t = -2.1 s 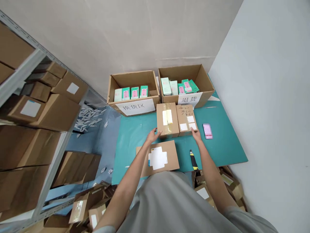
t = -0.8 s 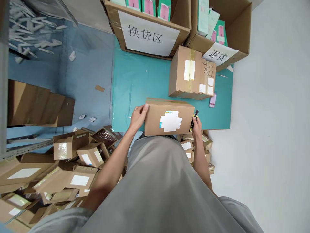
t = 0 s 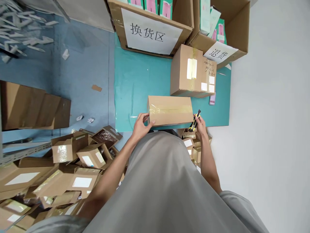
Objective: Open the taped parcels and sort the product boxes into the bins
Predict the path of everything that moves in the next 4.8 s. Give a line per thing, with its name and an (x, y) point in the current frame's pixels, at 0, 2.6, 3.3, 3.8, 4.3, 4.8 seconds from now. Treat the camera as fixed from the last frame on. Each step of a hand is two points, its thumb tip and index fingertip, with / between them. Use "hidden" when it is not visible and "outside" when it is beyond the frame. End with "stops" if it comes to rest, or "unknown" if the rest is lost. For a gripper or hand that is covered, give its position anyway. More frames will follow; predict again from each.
black and yellow utility knife: (195, 120) hidden (198, 116) (191, 117) (201, 113) (195, 113)
left hand: (154, 121)/(150, 115) (160, 105)/(154, 105) (160, 104)/(154, 106) (150, 103)/(144, 105) (147, 106)/(145, 108) (154, 100)/(155, 97)

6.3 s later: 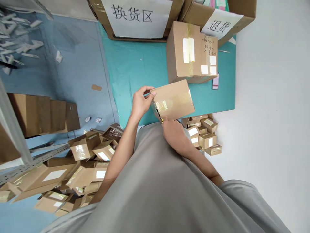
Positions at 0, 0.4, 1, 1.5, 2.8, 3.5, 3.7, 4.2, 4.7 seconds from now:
long brown cardboard parcel: (172, 102) (172, 101) (173, 98) (171, 97) (161, 107) (179, 103) stops
black and yellow utility knife: (161, 119) (198, 106) (193, 100) (190, 95) (184, 103) (192, 99) (173, 106) (168, 107) (190, 100)
left hand: (156, 92)/(155, 89) (157, 97)/(151, 86) (191, 97)/(189, 96) (190, 97)/(189, 95) (144, 111)/(140, 101) (164, 109)/(161, 102) (164, 110)/(161, 102) (163, 111)/(162, 102) (162, 109)/(159, 102)
right hand: (165, 125)/(164, 123) (197, 105)/(195, 100) (196, 102)/(191, 95) (193, 98)/(190, 94) (181, 100)/(182, 104) (190, 99)/(188, 95) (173, 107)/(172, 104) (168, 108)/(167, 106) (186, 102)/(184, 105)

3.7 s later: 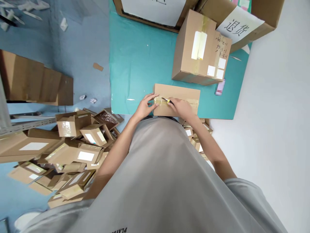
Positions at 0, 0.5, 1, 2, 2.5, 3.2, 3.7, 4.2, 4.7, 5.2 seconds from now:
long brown cardboard parcel: (176, 100) (175, 100) (176, 100) (165, 103) (175, 92) (177, 97) stops
black and yellow utility knife: (169, 102) (164, 102) (188, 100) (202, 109) (206, 105) (202, 99) (166, 107) (161, 99) (161, 104) (162, 107)
left hand: (159, 104)/(158, 95) (158, 104)/(159, 95) (157, 102)/(156, 94) (144, 99)/(138, 93) (147, 97)/(139, 87) (161, 84)/(162, 72) (161, 88)/(165, 79) (161, 88)/(165, 79) (161, 89)/(166, 80) (165, 86)/(163, 79)
right hand: (169, 103)/(169, 100) (163, 103)/(164, 100) (184, 101)/(182, 104) (198, 103)/(198, 108) (199, 100)/(199, 103) (197, 98)/(199, 100) (159, 110)/(166, 98) (162, 103)/(166, 96) (165, 111)/(164, 110) (168, 117)/(163, 112)

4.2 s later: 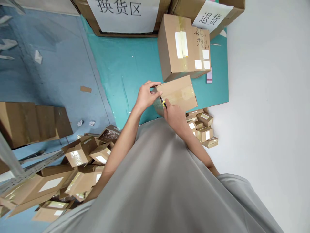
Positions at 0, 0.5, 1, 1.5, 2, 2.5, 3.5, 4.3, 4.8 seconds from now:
long brown cardboard parcel: (177, 96) (177, 96) (177, 96) (175, 96) (179, 93) (177, 93) (176, 92) (188, 91) (176, 95)
black and yellow utility knife: (164, 104) (166, 108) (173, 109) (205, 99) (215, 87) (210, 87) (210, 82) (204, 89) hidden
left hand: (160, 93)/(161, 84) (160, 94)/(162, 85) (164, 91)/(159, 84) (163, 89)/(156, 83) (195, 91)/(192, 87) (193, 91)/(190, 88) (191, 90)/(187, 86) (181, 85)/(175, 78) unknown
right hand: (166, 107)/(167, 99) (171, 114)/(168, 113) (174, 118)/(169, 115) (196, 105)/(191, 98) (201, 94)/(196, 87) (198, 98)/(196, 90) (195, 92)/(191, 88) (196, 91)/(196, 88) (190, 88)/(194, 75)

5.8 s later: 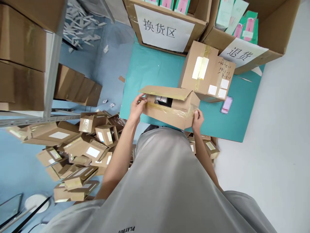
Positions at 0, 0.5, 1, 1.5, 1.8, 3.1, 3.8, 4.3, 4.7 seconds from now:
long brown cardboard parcel: (170, 107) (168, 108) (169, 107) (168, 104) (167, 112) (169, 113) stops
clear plastic cushioning wrap: (163, 101) (163, 101) (163, 101) (163, 101) (163, 101) (170, 114) (175, 108) (158, 64) (146, 72)
left hand: (147, 100)/(146, 94) (151, 109)/(150, 103) (146, 123)/(144, 110) (148, 122)/(137, 108) (158, 118)/(159, 112) (166, 117)/(166, 111) (167, 112)/(171, 104) (143, 65)/(146, 62) (170, 112)/(172, 109)
right hand: (195, 110)/(194, 108) (189, 113)/(193, 106) (194, 95)/(193, 96) (192, 99)/(194, 99) (174, 114)/(174, 110) (174, 121)/(174, 118) (183, 124)/(173, 113) (173, 85)/(172, 81) (177, 115)/(175, 115)

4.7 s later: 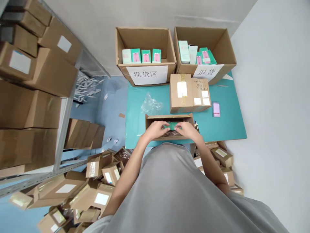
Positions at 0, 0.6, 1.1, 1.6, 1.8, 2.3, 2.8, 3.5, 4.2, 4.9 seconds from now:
green and pink product box: (170, 126) (173, 127) (175, 128) (171, 118) (171, 105) (140, 71) (118, 76) (111, 75) (126, 81) (125, 89)

